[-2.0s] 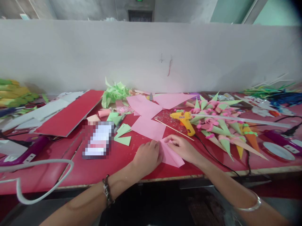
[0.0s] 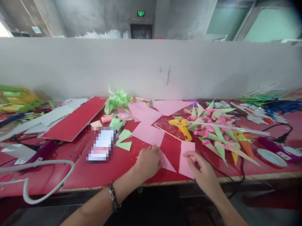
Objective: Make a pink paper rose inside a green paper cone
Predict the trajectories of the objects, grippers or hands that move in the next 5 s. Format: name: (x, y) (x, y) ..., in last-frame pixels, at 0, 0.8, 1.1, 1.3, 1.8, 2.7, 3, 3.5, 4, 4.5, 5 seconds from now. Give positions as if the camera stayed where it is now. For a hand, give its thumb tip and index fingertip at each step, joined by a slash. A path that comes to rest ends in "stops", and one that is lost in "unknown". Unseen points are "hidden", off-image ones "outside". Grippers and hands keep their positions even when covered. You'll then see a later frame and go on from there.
pink origami paper square: (165, 163) (155, 157) (155, 156) (148, 155) (151, 168) (149, 160) stops
pink paper strip: (187, 159) (125, 112) (123, 113) stops
left hand: (162, 158)/(160, 149) (123, 114)/(122, 113) (125, 115)/(123, 110) (139, 153)/(147, 135) (143, 179)/(152, 171) (140, 163)/(139, 168) (139, 160)/(134, 168) (138, 160)/(137, 162) (136, 167)/(143, 160) stops
right hand: (187, 158)/(184, 158) (163, 164)/(164, 149) (164, 161)/(162, 148) (164, 159)/(157, 156) (163, 164)/(154, 165) (159, 157)/(162, 164) (160, 157)/(163, 163) (160, 155)/(162, 162) (159, 155)/(156, 155) (148, 176)/(141, 169) (178, 173)/(168, 164)

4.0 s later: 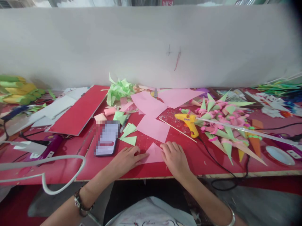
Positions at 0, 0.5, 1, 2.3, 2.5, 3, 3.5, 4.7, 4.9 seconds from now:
pink origami paper square: (154, 154) (154, 154) (155, 155) (156, 154) (157, 155) (157, 153) (153, 157) (161, 151) (159, 148)
left hand: (141, 161)/(148, 155) (140, 161)/(147, 154) (140, 161)/(147, 153) (155, 144)/(151, 149) (148, 142)/(144, 150) (145, 147)/(142, 151) (144, 149)/(140, 164) (136, 145)/(139, 146) (153, 156)/(155, 147)
right hand: (164, 151)/(161, 151) (153, 171)/(146, 164) (182, 169)/(173, 160) (160, 145)/(163, 151) (163, 145)/(165, 152) (164, 144)/(166, 150) (164, 146)/(166, 152) (164, 142)/(162, 148) (162, 141)/(158, 145)

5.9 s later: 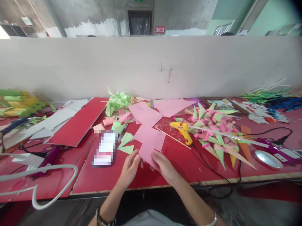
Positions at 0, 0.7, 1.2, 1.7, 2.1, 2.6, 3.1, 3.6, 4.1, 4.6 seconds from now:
pink origami paper square: (148, 154) (145, 157) (148, 156) (147, 159) (148, 151) (145, 151) (146, 151) (149, 154) (148, 151) (145, 160)
left hand: (140, 154)/(143, 162) (142, 158)/(146, 154) (141, 158)/(140, 164) (134, 153)/(136, 162) (140, 159)/(144, 161) (142, 155)/(142, 165) (142, 156)/(141, 166) (145, 160)/(147, 161) (147, 158)/(147, 157) (147, 161)/(148, 160)
right hand: (152, 153)/(149, 152) (148, 155)/(144, 155) (155, 153)/(152, 149) (165, 160)/(156, 149) (160, 154)/(159, 159) (156, 152)/(157, 154) (149, 156)/(147, 161) (149, 160)/(144, 159) (149, 158)/(147, 157) (148, 166)/(141, 160)

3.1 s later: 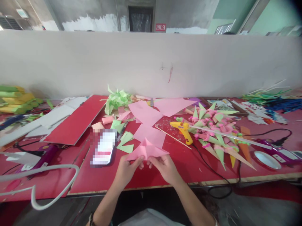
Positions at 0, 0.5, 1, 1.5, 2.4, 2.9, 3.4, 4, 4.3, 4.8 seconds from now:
pink origami paper square: (146, 151) (149, 153) (148, 151) (145, 160) (144, 160) (145, 162) (144, 161) (147, 159) (146, 156) (150, 164)
left hand: (143, 156)/(142, 166) (146, 160)/(148, 161) (147, 158)/(148, 156) (147, 161)/(148, 160) (146, 158)/(147, 166) (152, 163)/(150, 170) (146, 157)/(143, 170) (145, 159)/(139, 171) (143, 157)/(140, 168) (145, 161)/(144, 171)
right hand: (150, 156)/(148, 161) (149, 160)/(145, 159) (150, 158)/(147, 157) (148, 166)/(142, 160) (154, 156)/(155, 151) (152, 158)/(147, 159) (149, 163)/(142, 154) (153, 157)/(152, 162) (155, 160)/(150, 157) (158, 177)/(148, 162)

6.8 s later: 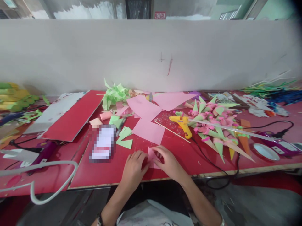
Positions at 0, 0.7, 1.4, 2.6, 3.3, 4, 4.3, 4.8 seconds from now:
pink origami paper square: (152, 158) (155, 164) (155, 164) (154, 164) (155, 163) (156, 163) (156, 164) (153, 166)
left hand: (146, 162)/(148, 159) (148, 166)/(151, 165) (148, 162)/(149, 164) (149, 164)/(156, 156) (148, 163)/(156, 154) (147, 164)/(156, 158) (155, 173)/(156, 161) (146, 167)/(150, 166)
right hand: (155, 159)/(149, 152) (157, 162)/(156, 163) (156, 157)/(158, 163) (157, 172)/(151, 166) (161, 173)/(151, 167) (171, 181)/(163, 174) (162, 176)/(156, 164) (155, 165)/(156, 166)

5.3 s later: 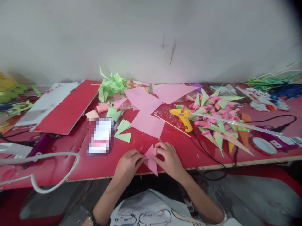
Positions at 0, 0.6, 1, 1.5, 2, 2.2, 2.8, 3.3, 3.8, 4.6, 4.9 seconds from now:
pink origami paper square: (151, 159) (151, 159) (150, 161) (151, 160) (150, 162) (150, 159) (150, 158) (150, 160) (152, 155) (150, 154) (149, 154)
left hand: (144, 158)/(145, 159) (143, 155)/(140, 160) (140, 157)/(145, 155) (142, 169)/(147, 158) (142, 161)/(145, 159) (142, 160)/(144, 161) (142, 162)/(144, 161) (143, 161)/(145, 160) (144, 161)/(143, 163) (145, 156)/(141, 160) (143, 156)/(141, 160)
right hand: (152, 156)/(156, 158) (157, 154)/(158, 158) (154, 160)/(147, 156) (151, 169)/(146, 162) (147, 162)/(145, 164) (147, 163)/(144, 164) (150, 166)/(145, 168) (154, 170)/(150, 162) (152, 159)/(152, 162) (154, 153)/(155, 158) (153, 151)/(156, 157)

